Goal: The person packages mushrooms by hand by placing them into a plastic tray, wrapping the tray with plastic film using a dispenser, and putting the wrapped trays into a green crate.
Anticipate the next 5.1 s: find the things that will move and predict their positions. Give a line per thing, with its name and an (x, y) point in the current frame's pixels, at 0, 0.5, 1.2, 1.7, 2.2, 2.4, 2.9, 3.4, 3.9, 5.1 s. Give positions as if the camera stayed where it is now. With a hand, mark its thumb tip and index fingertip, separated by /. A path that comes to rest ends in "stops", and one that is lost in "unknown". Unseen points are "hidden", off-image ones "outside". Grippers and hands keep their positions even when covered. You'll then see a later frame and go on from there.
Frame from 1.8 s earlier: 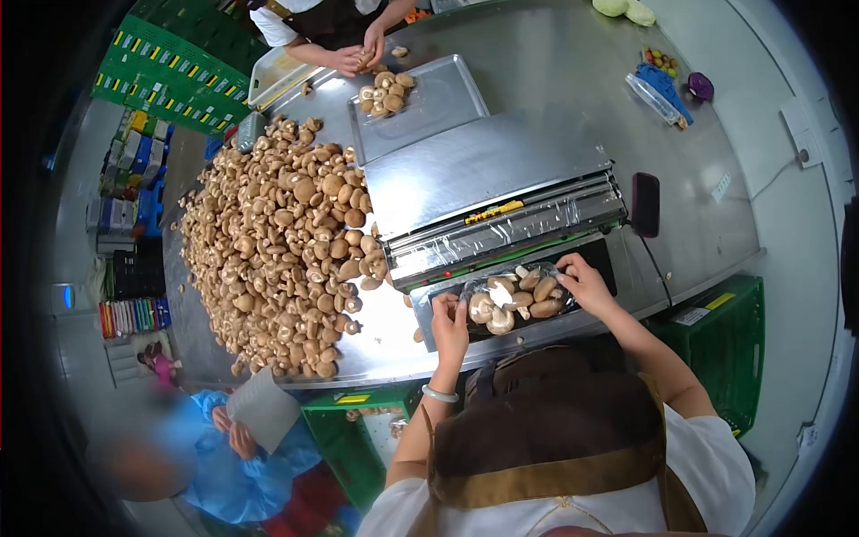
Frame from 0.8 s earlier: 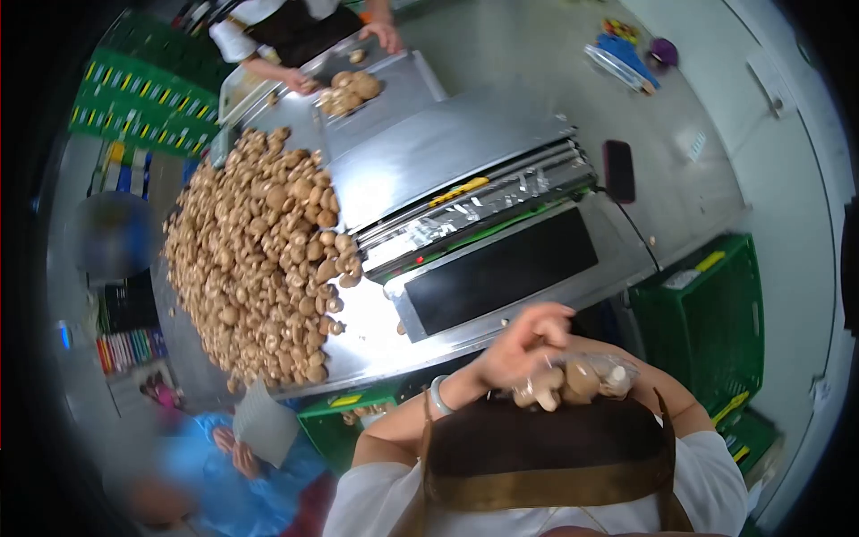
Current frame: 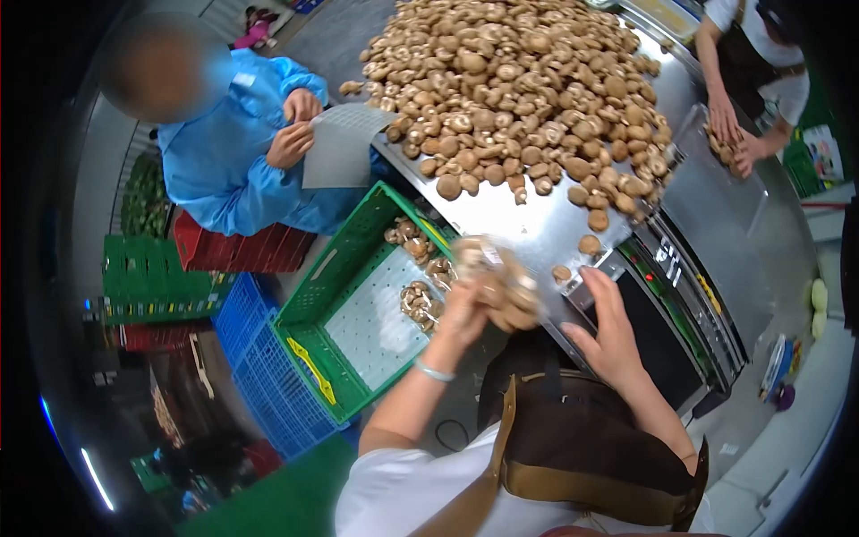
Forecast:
clear tray of mushrooms: (495, 283) (374, 263) hidden hidden hidden hidden hidden hidden hidden hidden
clear tray of mushrooms: (726, 145) (726, 145) (726, 145) (726, 145) (725, 150) (740, 167) (736, 253) (727, 251) (724, 256) (725, 264)
left hand: (478, 274)/(486, 264) (368, 257)/(362, 258) (404, 226)/(381, 221) (697, 132)/(688, 113) (720, 149)/(721, 117) (736, 170)/(739, 132) (722, 263)/(739, 215) (716, 268)/(736, 227) (734, 266)/(746, 233) (676, 260)/(666, 257)
right hand: (570, 326)/(585, 273) (541, 325)/(539, 308) (576, 316)/(578, 303) (744, 236)/(745, 229) (742, 164)/(749, 165) (756, 187)/(764, 184) (756, 273)/(775, 264) (739, 256)/(746, 245) (745, 250)/(750, 239) (727, 348)/(724, 354)

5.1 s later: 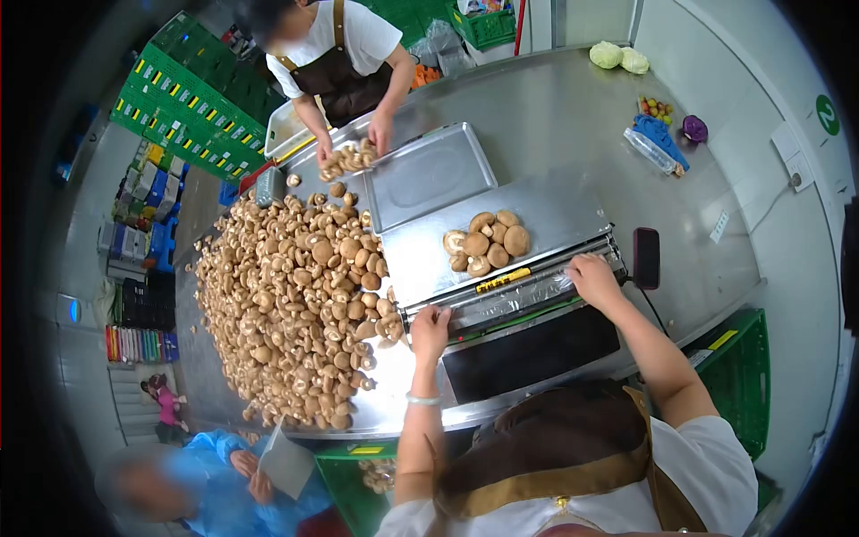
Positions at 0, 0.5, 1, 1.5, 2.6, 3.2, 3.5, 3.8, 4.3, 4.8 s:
clear tray of mushrooms: (486, 243) (486, 243) (498, 277) (523, 354) (587, 425) (544, 424) (456, 450) (389, 471) (397, 506) hidden
clear plastic wrapping film: (511, 298) (476, 229) (496, 278) (517, 325) (511, 302) stops
left hand: (447, 313)/(442, 321) (423, 210)/(425, 216) (452, 261)/(452, 272) (484, 341)/(480, 349) (588, 400)/(589, 379) (526, 424)/(536, 411) (455, 488)/(450, 455) (381, 489)/(384, 469) (382, 511)/(387, 512) (355, 498)/(350, 504)
right hand: (567, 273)/(575, 275) (512, 182)/(516, 184) (523, 238)/(528, 243) (553, 320)/(563, 324) (573, 416)/(559, 416) (531, 428)/(518, 394) (432, 457)/(420, 436) (398, 496)/(361, 477) (412, 480)/(403, 478) (411, 466)/(405, 461)

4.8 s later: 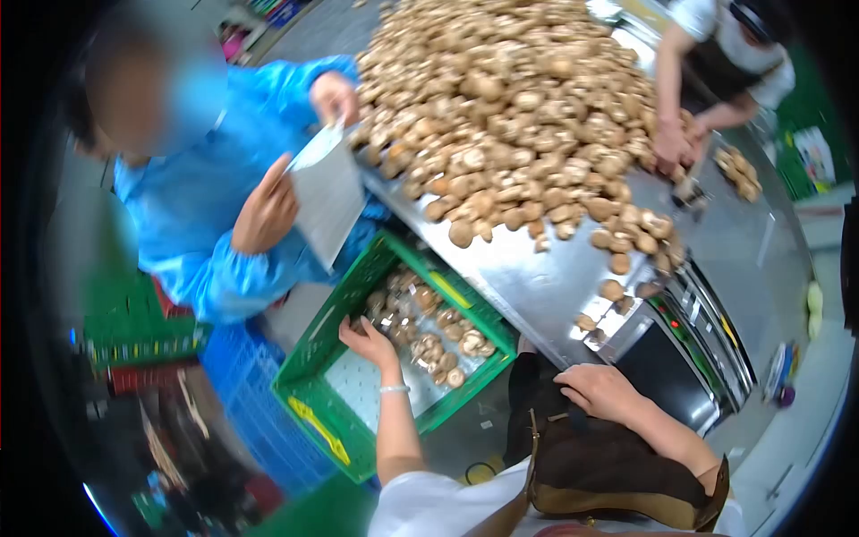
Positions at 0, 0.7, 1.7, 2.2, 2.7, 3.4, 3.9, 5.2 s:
clear tray of mushrooms: (737, 172) (737, 172) (751, 310) (752, 309) (752, 309) (741, 328) (749, 392) (670, 459)
clear plastic wrapping film: (704, 345) (704, 345) (704, 345) (705, 345) (733, 353) (724, 319) (740, 365) (705, 342)
left hand: (364, 319)/(348, 318) (739, 165)/(725, 142) (755, 297)/(753, 275) (704, 312)/(698, 307) (737, 306)/(732, 308) (746, 289)/(740, 289) (756, 348)/(740, 354) (696, 434)/(710, 419)
right hand: (565, 393)/(562, 381) (770, 262)/(777, 248) (761, 332)/(772, 316) (742, 379)/(739, 384) (767, 391)/(760, 397) (763, 325)/(756, 325) (775, 382)/(760, 391) (657, 454)/(657, 447)

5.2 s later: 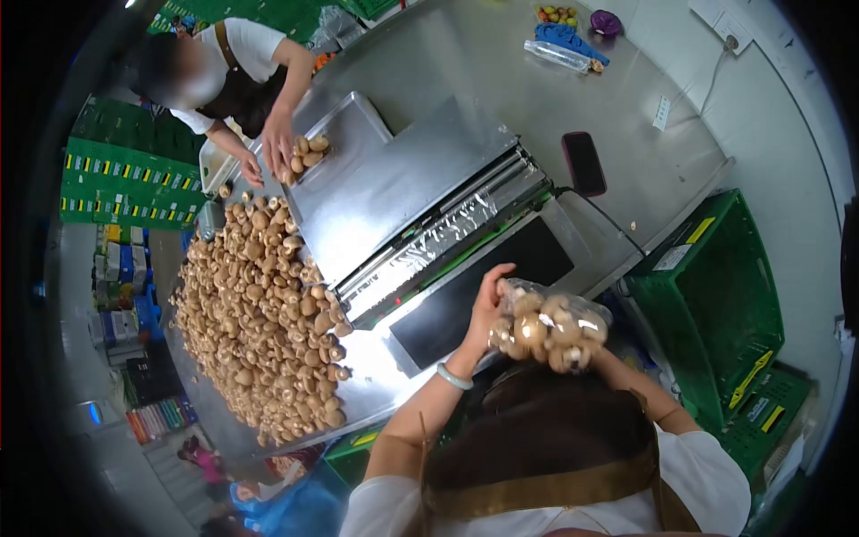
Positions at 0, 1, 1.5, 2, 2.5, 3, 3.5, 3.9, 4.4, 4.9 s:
clear tray of mushrooms: (550, 326) (377, 468) (447, 484) hidden hidden hidden hidden hidden hidden hidden
clear tray of mushrooms: (306, 154) (306, 154) (306, 154) (306, 154) (306, 154) (304, 161) (320, 175) (373, 204) (381, 198) (386, 197)
left hand: (520, 295)/(512, 266) (370, 477)/(366, 458) (438, 482)/(439, 481) (425, 476)/(423, 481) (279, 282)/(281, 278) (293, 183)/(274, 170) (323, 198)/(285, 181) (379, 239)/(326, 207) (393, 220)/(351, 184) (337, 282)/(326, 283)
right hand: (542, 335)/(535, 332) (386, 462)/(353, 447) (411, 441)/(401, 437) (431, 420)/(424, 414) (398, 322)/(392, 312) (313, 132)/(324, 123) (330, 149)/(335, 135) (393, 176)/(397, 156) (387, 186)/(382, 166) (478, 157)/(482, 143)

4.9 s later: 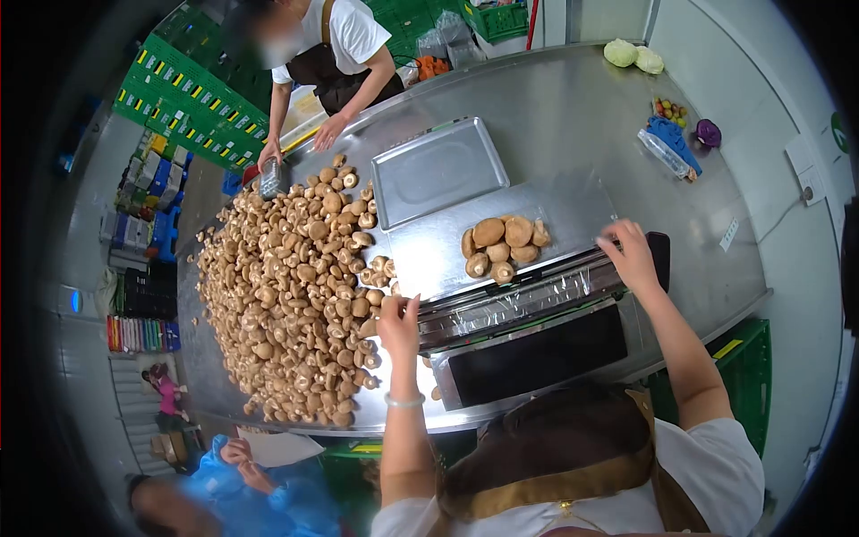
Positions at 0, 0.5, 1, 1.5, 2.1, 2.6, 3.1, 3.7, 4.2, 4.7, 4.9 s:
clear tray of mushrooms: (503, 247) (505, 244) (502, 245) (502, 243) (504, 244) (504, 244) (514, 270) (538, 367) (541, 370) (567, 382) (578, 422)
clear plastic wrapping film: (517, 303) (517, 303) (517, 303) (517, 303) (519, 308) (493, 221) (509, 273) (527, 337) (517, 301) stops
left hand: (421, 306)/(408, 303) (503, 278)/(492, 260) (473, 247)/(469, 225) (477, 248)/(472, 226) (457, 315)/(448, 322) (416, 204)/(422, 211) (468, 248)/(471, 252) (488, 345)/(486, 355) (481, 370)/(471, 372) (537, 359)/(544, 343) (571, 387)/(570, 367)
right hand: (600, 245)/(605, 233) (534, 293)/(536, 272) (495, 281)/(485, 267) (491, 278)/(488, 269) (574, 280)/(586, 279) (568, 167)/(561, 173) (537, 234)/(548, 235) (566, 325)/(577, 333) (603, 341)/(607, 336) (604, 372)/(602, 370) (567, 415)/(565, 412)

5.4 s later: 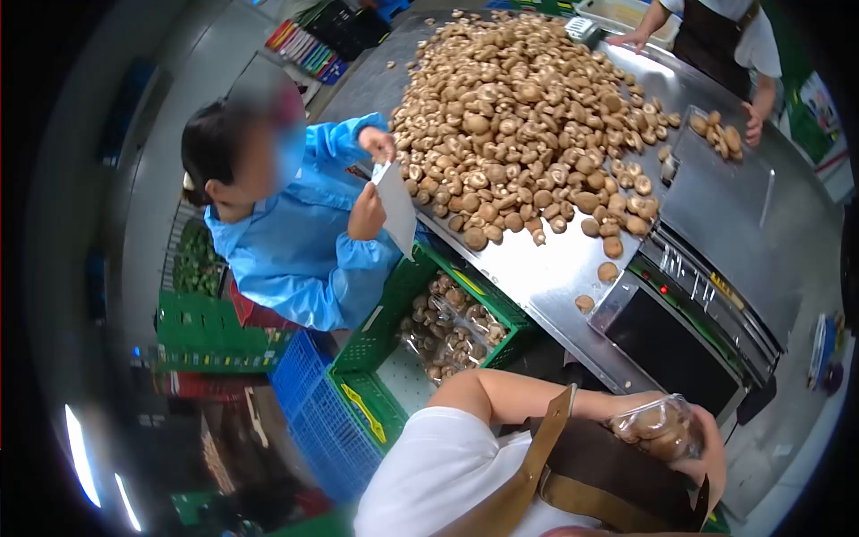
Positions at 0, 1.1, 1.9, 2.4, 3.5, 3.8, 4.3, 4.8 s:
clear tray of mushrooms: (656, 428) (389, 364) hidden hidden hidden hidden hidden hidden
clear tray of mushrooms: (717, 134) (717, 134) (717, 134) (717, 134) (758, 265) (756, 260) (756, 267) (750, 266)
clear plastic wrapping film: (698, 287) (698, 287) (698, 287) (698, 287) (698, 287) (698, 287) (698, 287) (706, 313)
left hand: (656, 449)/(685, 435) (384, 356)/(380, 360) (501, 236)/(500, 231) (700, 110)/(690, 110) (750, 249)/(750, 221) (750, 247)/(758, 223) (748, 279)/(762, 241) (687, 265)/(676, 261)
right hand: (681, 439)/(691, 401) (532, 362)/(526, 343) (627, 335)/(626, 317) (766, 205)/(770, 199) (773, 279)/(789, 266) (769, 280)/(785, 265) (764, 286)/(778, 266) (760, 348)/(762, 357)

